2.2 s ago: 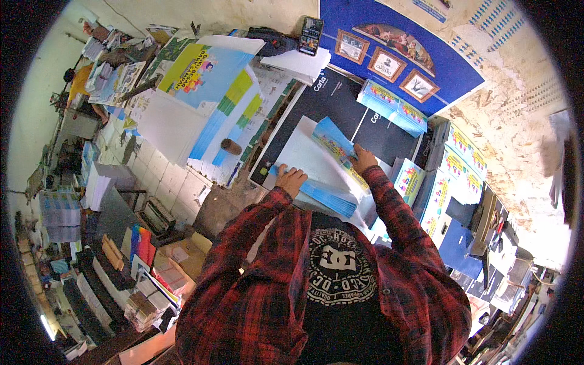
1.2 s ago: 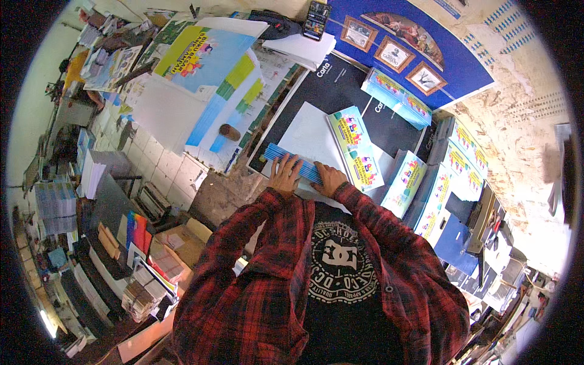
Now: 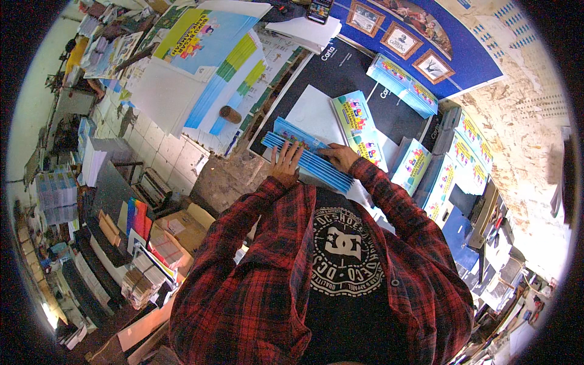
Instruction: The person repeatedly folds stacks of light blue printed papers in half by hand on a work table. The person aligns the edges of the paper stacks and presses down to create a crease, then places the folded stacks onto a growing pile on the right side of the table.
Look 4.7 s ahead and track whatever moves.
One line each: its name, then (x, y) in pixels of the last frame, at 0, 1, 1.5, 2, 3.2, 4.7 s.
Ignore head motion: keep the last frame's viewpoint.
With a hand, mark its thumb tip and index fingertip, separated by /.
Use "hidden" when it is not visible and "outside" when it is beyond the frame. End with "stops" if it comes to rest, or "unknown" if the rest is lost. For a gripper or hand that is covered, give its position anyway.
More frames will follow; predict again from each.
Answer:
bundle of light blue printed covers: (308, 159) (308, 158) (306, 156) (308, 156) (337, 123) (324, 141)
left hand: (298, 165)/(301, 147) (294, 163)/(301, 146) (295, 167)/(301, 145) (303, 163)/(310, 139) (335, 129)/(329, 127) (321, 153)/(319, 127)
right hand: (327, 158)/(317, 149) (324, 162)/(315, 155) (320, 167)/(315, 157) (322, 170)/(317, 151) (363, 150)/(373, 139) (344, 164)/(354, 119)

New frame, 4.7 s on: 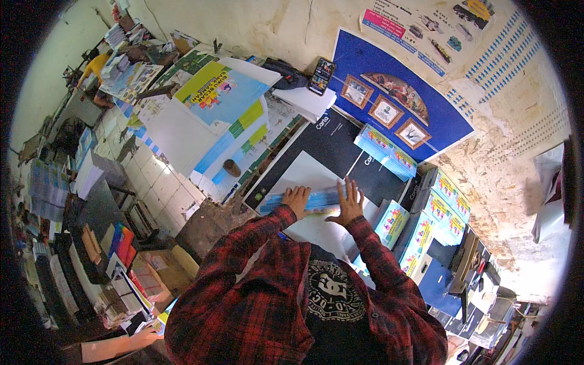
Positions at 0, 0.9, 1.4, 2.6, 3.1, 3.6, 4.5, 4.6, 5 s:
bundle of light blue printed covers: (312, 202) (311, 209) (310, 203) (312, 214) (309, 212) (302, 216) (317, 202) (317, 216) (318, 211)
thick stack of colourful printed covers: (387, 151) (387, 151) (387, 151) (387, 151) (387, 151) (386, 153) (317, 127) (325, 127) (360, 136)
left hand: (308, 212)/(308, 189) (281, 220)/(271, 194) (280, 214)/(272, 198) (295, 221)/(298, 199) (296, 215)/(303, 206) (290, 220)/(298, 210) (303, 144)/(301, 136) (317, 137)/(317, 132) (356, 143)/(354, 145)
right hand: (328, 223)/(340, 183) (338, 225)/(356, 194) (339, 214)/(354, 182) (336, 225)/(345, 209) (336, 222)/(341, 210) (390, 154)/(380, 160) (317, 202)/(327, 199) (321, 205)/(331, 200) (364, 171)/(367, 170)

